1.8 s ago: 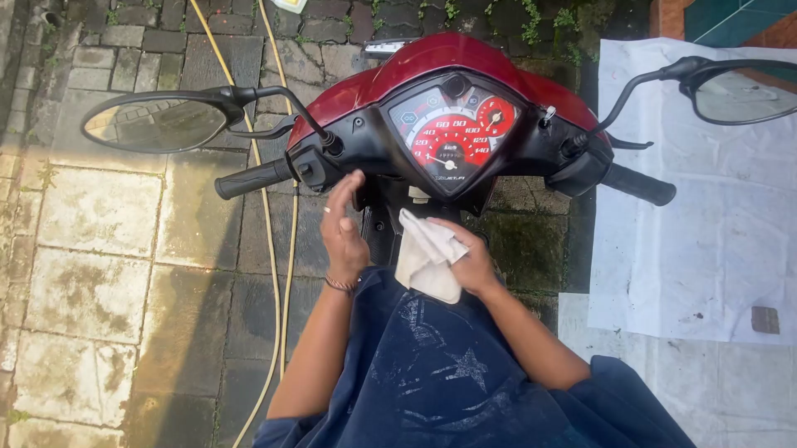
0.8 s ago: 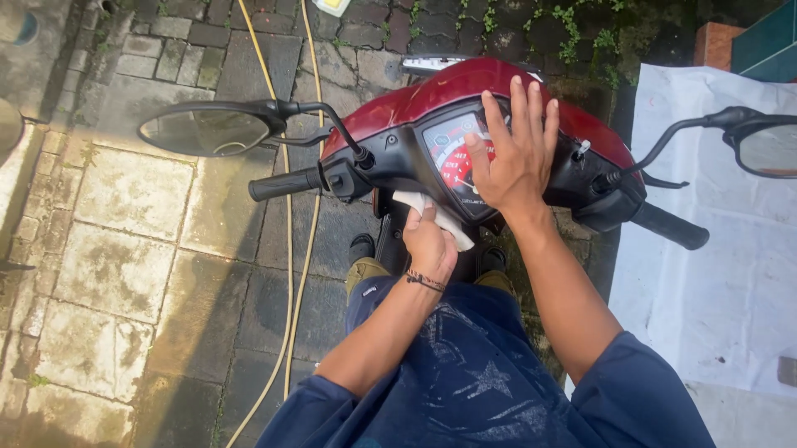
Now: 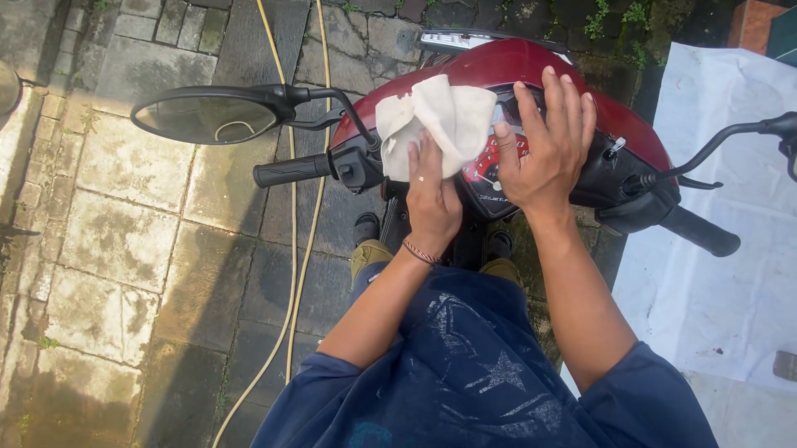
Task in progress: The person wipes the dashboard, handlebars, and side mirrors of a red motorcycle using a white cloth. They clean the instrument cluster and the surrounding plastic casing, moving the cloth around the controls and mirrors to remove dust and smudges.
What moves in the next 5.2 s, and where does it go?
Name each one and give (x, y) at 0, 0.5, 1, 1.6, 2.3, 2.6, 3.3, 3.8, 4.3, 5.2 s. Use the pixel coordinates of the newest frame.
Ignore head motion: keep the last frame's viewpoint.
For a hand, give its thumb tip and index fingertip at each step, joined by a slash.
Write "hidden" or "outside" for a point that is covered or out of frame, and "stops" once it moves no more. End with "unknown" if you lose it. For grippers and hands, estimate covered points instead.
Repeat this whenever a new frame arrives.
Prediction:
white cloth: (433, 122) (447, 225) (419, 108) (411, 183) (440, 202) (388, 233) (431, 252) (432, 200) (408, 120) (435, 176)
left hand: (444, 175)/(434, 136) (418, 243)/(422, 221) (435, 138)/(426, 97) (389, 200)/(393, 172) (444, 231)/(442, 199) (398, 249)/(404, 239) (406, 251)/(416, 241) (429, 227)/(434, 209) (431, 149)/(423, 107) (463, 210)/(449, 174)
right hand: (499, 120)/(516, 83) (498, 126)/(512, 90) (502, 127)/(518, 92) (500, 125)/(516, 92) (497, 125)/(519, 92) (463, 117)/(485, 69) (442, 107)/(460, 62) (446, 110)/(459, 66) (457, 108)/(467, 64) (452, 104)/(462, 74)

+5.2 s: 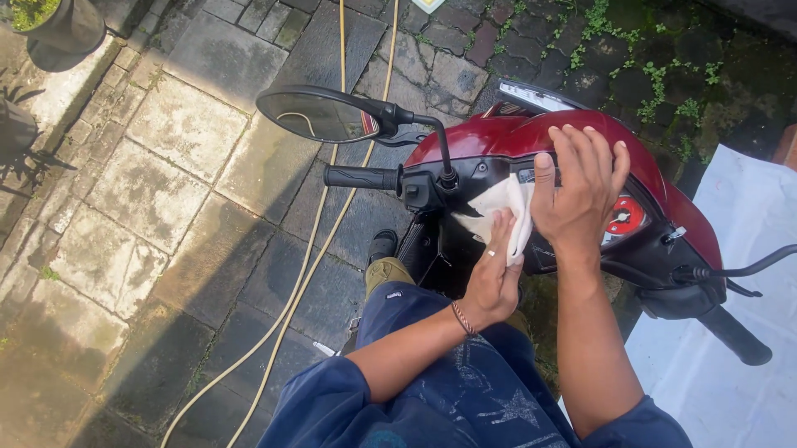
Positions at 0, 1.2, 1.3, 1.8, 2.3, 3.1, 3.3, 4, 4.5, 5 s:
white cloth: (501, 215) (421, 170) (409, 181) (409, 166) (425, 193) (438, 202) (453, 224) (491, 250) (433, 188) (440, 248)
left hand: (521, 254)/(514, 217) (400, 193)/(430, 178) (392, 209)/(421, 186) (434, 189)/(420, 146) (450, 230)/(441, 199) (473, 225)/(452, 191) (479, 247)/(463, 214) (488, 276)/(483, 242) (471, 208)/(443, 175) (421, 252)/(436, 242)
right hand: (539, 154)/(550, 129) (538, 158)/(549, 140) (539, 157)/(551, 139) (520, 156)/(540, 136) (517, 156)/(539, 136) (511, 155)/(534, 134) (509, 155)/(532, 135) (509, 153)/(530, 135) (509, 153)/(533, 134) (508, 153)/(525, 135)

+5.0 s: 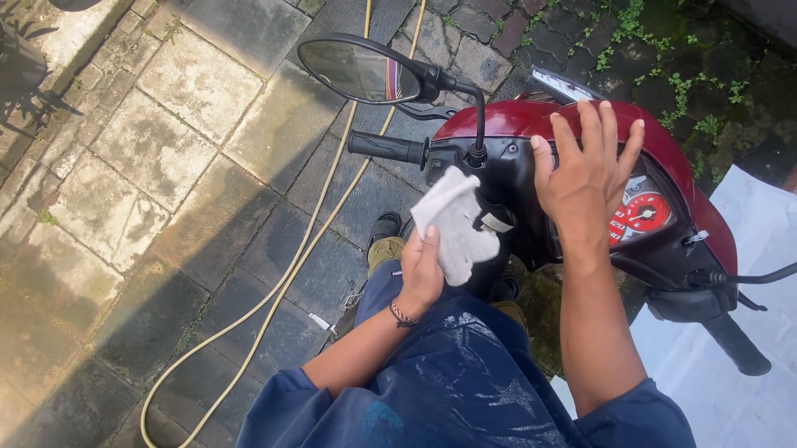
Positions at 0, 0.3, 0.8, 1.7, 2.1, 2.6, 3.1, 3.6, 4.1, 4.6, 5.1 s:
white cloth: (455, 224) (432, 155) (455, 156) (416, 186) (417, 145) (460, 230) (449, 196) (404, 185) (432, 240) (396, 152) (317, 153)
left hand: (436, 226)/(451, 219) (459, 182)/(462, 149) (464, 189)/(469, 157) (414, 208)/(409, 183) (427, 187)/(414, 151) (438, 230)/(450, 228) (420, 186)/(435, 180) (437, 218)/(430, 194) (398, 240)/(417, 228) (427, 180)/(433, 151) (329, 183)/(356, 191)
right hand: (536, 134)/(555, 118) (538, 138)/(553, 120) (539, 136)/(555, 120) (534, 137)/(551, 123) (533, 139)/(551, 123) (534, 134)/(553, 120) (540, 133)/(557, 119) (541, 141)/(559, 127) (571, 174)/(567, 164) (421, 174)/(423, 150) (421, 186)/(424, 147)

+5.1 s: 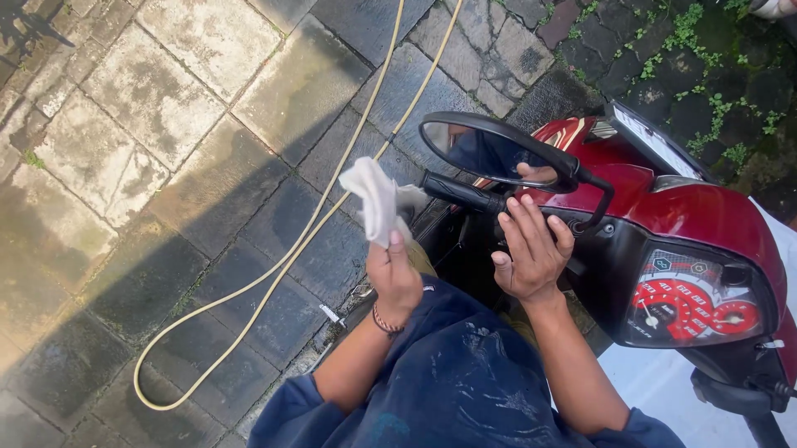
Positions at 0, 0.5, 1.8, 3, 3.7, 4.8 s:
white cloth: (377, 200) (474, 215) (504, 304) (634, 329) (682, 280) (687, 296)
left hand: (388, 238)/(414, 247) (479, 253)/(490, 226) (481, 306)/(488, 286) (748, 203)/(746, 185) (739, 195)/(749, 196) (668, 180)/(659, 151)
right hand: (492, 260)/(497, 211) (496, 270)/(505, 217) (570, 373)/(548, 287) (594, 330)/(657, 313) (653, 281)/(696, 237) (659, 296)/(679, 256)

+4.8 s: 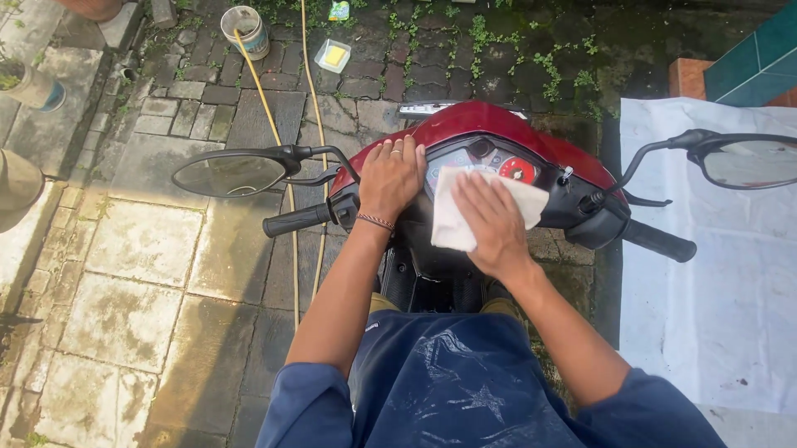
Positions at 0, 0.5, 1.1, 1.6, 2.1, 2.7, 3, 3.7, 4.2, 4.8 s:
white cloth: (483, 208) (558, 202) (434, 193) (437, 165) (427, 228) (455, 231) (388, 223) (470, 256) (460, 204) (582, 249)
left hand: (421, 146)/(407, 133) (350, 194)/(341, 171) (339, 192)/(337, 161) (320, 166)/(340, 165) (328, 158)/(335, 180) (325, 155)/(333, 180) (320, 158)/(332, 181) (325, 160)/(333, 183) (319, 162)/(330, 182) (292, 177)/(309, 162)
right hand: (473, 220)/(452, 187) (561, 209)/(571, 187) (422, 197)/(401, 182) (443, 172)/(437, 140) (418, 232)/(395, 209) (432, 247)/(444, 224) (385, 227)/(369, 206) (472, 255)/(470, 238) (438, 233)/(427, 216) (601, 254)/(614, 233)

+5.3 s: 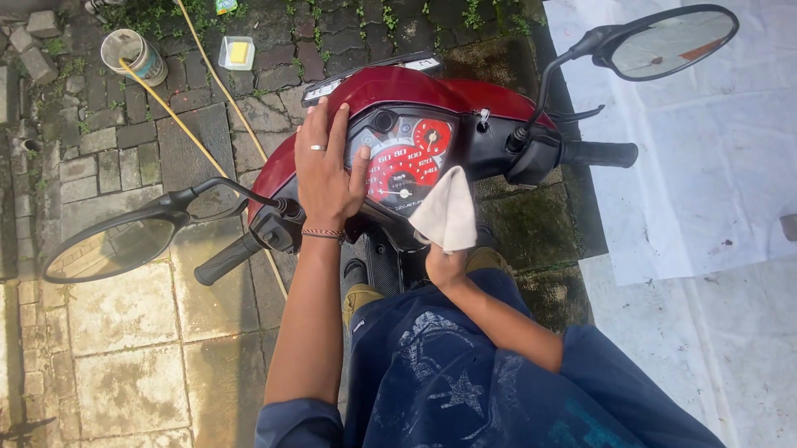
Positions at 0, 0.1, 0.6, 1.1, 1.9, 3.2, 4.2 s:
white cloth: (446, 213) (446, 235) (451, 210) (512, 186) (471, 131) (533, 140) (509, 137)
right hand: (429, 229)/(446, 205) (447, 250)/(447, 230) (450, 195)/(469, 180) (499, 206)/(517, 173) (451, 144)/(462, 98) (482, 170)/(486, 145) (487, 151)/(490, 116)

